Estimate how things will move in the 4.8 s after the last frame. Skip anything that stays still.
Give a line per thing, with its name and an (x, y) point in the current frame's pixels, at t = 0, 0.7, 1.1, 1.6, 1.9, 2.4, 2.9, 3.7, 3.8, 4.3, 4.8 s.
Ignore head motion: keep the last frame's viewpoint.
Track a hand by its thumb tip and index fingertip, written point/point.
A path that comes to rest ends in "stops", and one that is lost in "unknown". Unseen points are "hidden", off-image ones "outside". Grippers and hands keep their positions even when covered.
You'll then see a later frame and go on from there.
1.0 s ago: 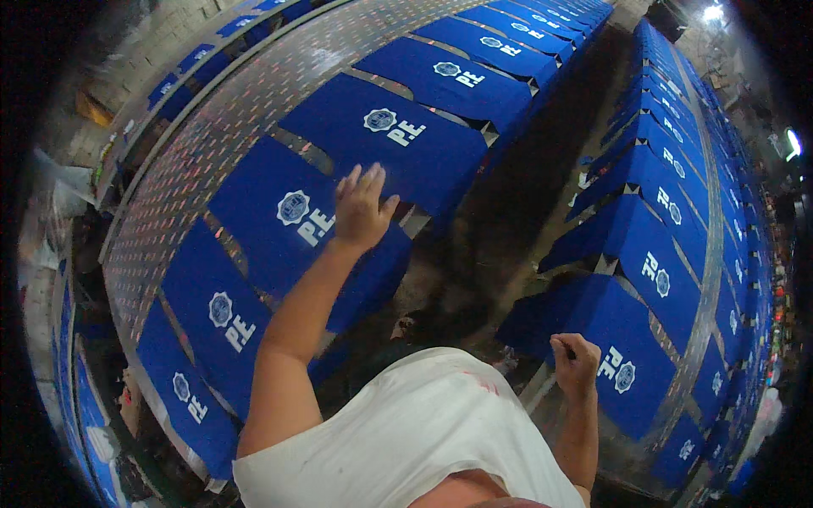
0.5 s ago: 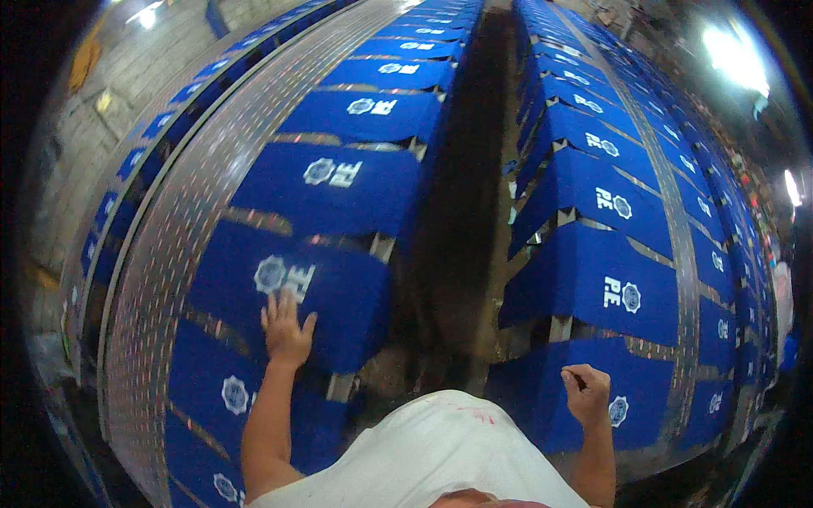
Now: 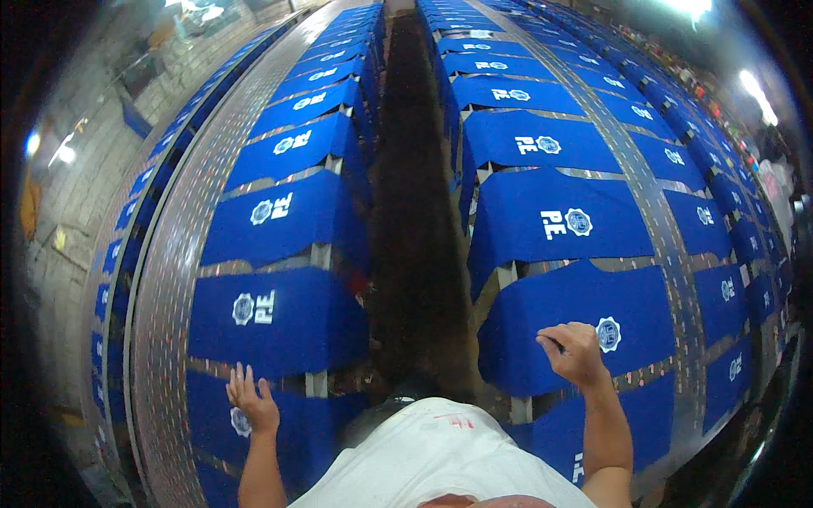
left hand: (261, 382)/(248, 368) (291, 157)/(284, 148) (342, 84)/(339, 77) (336, 61)/(333, 59) (364, 37)/(361, 36) (378, 24)/(378, 22) (368, 16)/(366, 16) (377, 3)/(376, 3) (375, 3)/(374, 3) outside outside
right hand: (538, 339)/(544, 337) (514, 136)/(505, 132) (520, 89)/(519, 83) (465, 43)/(459, 41) (466, 35)/(462, 34) (460, 16)/(457, 14) (430, 8)/(428, 9) outside outside outside outside

